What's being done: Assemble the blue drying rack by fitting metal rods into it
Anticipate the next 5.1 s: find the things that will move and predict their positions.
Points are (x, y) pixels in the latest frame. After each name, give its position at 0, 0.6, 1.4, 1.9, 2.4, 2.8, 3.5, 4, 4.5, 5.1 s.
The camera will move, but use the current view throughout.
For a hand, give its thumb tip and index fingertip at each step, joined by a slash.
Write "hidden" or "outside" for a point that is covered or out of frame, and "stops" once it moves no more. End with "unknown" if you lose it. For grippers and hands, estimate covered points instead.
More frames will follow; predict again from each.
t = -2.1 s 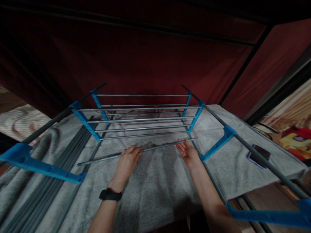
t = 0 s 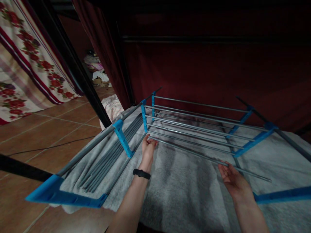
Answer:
gray metal rod: (191, 152) (190, 152) (185, 150) (183, 150) (180, 147) (178, 146) (177, 144) (169, 137) (160, 130) (157, 120)
left hand: (156, 141)/(151, 134) (154, 140)/(152, 138) (154, 141)/(153, 139) (152, 137)/(151, 137) (160, 138)/(158, 136) (159, 136)/(157, 135) (169, 139)/(167, 135) (174, 140)/(173, 136) (174, 140)/(174, 136) (177, 142)/(176, 136)
right hand: (228, 166)/(228, 164) (226, 166)/(225, 163) (227, 167)/(227, 164) (239, 175)/(240, 170) (234, 171)/(243, 171) (233, 174)/(239, 171) (233, 177)/(239, 175) (222, 172)/(224, 169) (205, 167)/(204, 165) (191, 170)/(188, 170)

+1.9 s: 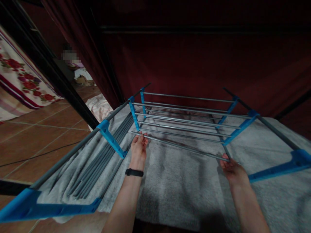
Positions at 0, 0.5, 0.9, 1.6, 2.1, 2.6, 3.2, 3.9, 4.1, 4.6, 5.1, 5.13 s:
gray metal rod: (176, 145) (173, 142) (170, 141) (169, 139) (161, 133) (151, 127) (147, 117) (155, 116) (161, 112) (166, 110) (173, 107) (173, 107)
left hand: (143, 136)/(142, 135) (152, 136)/(150, 133) (151, 134)/(148, 132) (160, 135)/(158, 131) (164, 135)/(163, 132) (165, 136)/(165, 132) (168, 138)/(167, 132) (174, 142)/(172, 135) (178, 145)/(176, 138) (178, 146)/(177, 138) (180, 148)/(179, 139) (180, 148)/(179, 139)
right hand: (228, 162)/(228, 157) (223, 159)/(232, 157) (223, 161)/(228, 158) (223, 164)/(227, 162) (213, 161)/(215, 158) (197, 158)/(196, 156) (184, 163)/(182, 163) (181, 167)/(181, 167) (180, 167)/(181, 168) (179, 170)/(179, 172) stops

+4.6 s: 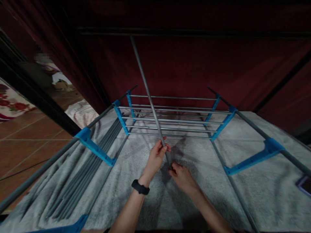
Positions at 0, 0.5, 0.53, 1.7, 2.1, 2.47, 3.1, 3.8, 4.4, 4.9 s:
gray metal rod: (154, 112) (159, 109) (160, 108) (186, 108) (197, 113) (199, 119) (198, 130) (197, 136) (190, 140) (179, 147)
left hand: (167, 147)/(167, 139) (170, 149)/(168, 140) (170, 149)/(168, 140) (165, 150)/(167, 142) (167, 150)/(168, 144) (167, 151)/(168, 147) (165, 156)/(165, 153) (163, 160)/(163, 157) (150, 160)/(152, 160) (151, 157)/(153, 157)
right hand: (171, 171)/(171, 173) (169, 172)/(170, 173) (169, 172)/(169, 173) (177, 159)/(174, 159) (182, 155)/(179, 155) (193, 146)/(191, 146) (200, 141)/(197, 137) (195, 141)/(195, 137) (191, 142)/(191, 138) (195, 144)/(196, 144)

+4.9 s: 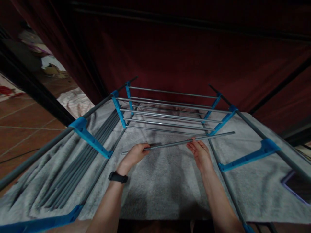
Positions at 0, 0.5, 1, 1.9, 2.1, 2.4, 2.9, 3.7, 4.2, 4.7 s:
gray metal rod: (177, 143) (176, 143) (176, 144) (175, 145) (172, 145) (169, 146) (167, 146) (163, 144) stops
left hand: (148, 151)/(150, 151) (142, 148)/(146, 147) (138, 148)/(142, 146) (142, 148)/(144, 146) (145, 148)/(148, 145) (150, 148)/(153, 146) (153, 148)/(155, 145) (147, 146)/(152, 144) (148, 145)/(150, 143) (151, 146)/(153, 144)
right hand: (193, 141)/(194, 140) (196, 142)/(198, 144) (197, 143)/(199, 144) (194, 145)/(195, 145) (192, 145)/(194, 145) (188, 146)/(189, 146) (188, 147)/(189, 147) (196, 145)/(197, 145) (209, 146)/(210, 146) (206, 146)/(207, 146)

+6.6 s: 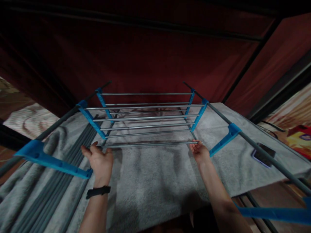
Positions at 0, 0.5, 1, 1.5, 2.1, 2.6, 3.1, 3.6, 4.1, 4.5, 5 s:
gray metal rod: (153, 144) (150, 145) (149, 147) (146, 148) (148, 149) (148, 154) (147, 156) (142, 155) (149, 157) (153, 159) (158, 162)
left hand: (109, 148)/(97, 143) (104, 148)/(88, 146) (110, 148)/(103, 149) (121, 149)/(117, 150) (125, 147)/(123, 151) (123, 152)/(120, 157) (121, 157)/(120, 162) (116, 154)/(113, 156) (121, 155)/(116, 160) (124, 161)/(119, 164) (128, 166)/(125, 166)
right hand: (198, 142)/(197, 141) (198, 143)/(197, 142) (198, 145)/(197, 142) (196, 148)/(196, 145) (200, 150)/(199, 147) (200, 153)/(199, 149) (201, 156)/(201, 152) (199, 158)/(199, 155) (201, 157)/(202, 156) (201, 158)/(203, 157) (206, 160)/(207, 159)

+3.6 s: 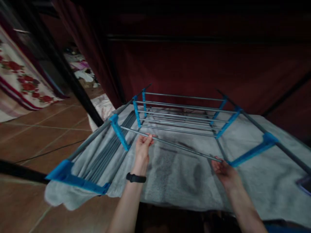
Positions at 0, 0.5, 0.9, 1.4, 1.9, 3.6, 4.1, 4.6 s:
gray metal rod: (168, 143) (174, 146) (176, 149) (179, 153) (177, 155) (174, 157) stops
left hand: (152, 135)/(149, 136) (153, 138)/(150, 140) (154, 143)/(151, 143) (155, 148)/(154, 147) (150, 153)/(151, 150) (155, 151)/(152, 153) stops
right hand: (220, 163)/(221, 159) (223, 162)/(224, 161) (223, 163)/(225, 162) (229, 167)/(230, 165) (221, 162)/(223, 162) unknown

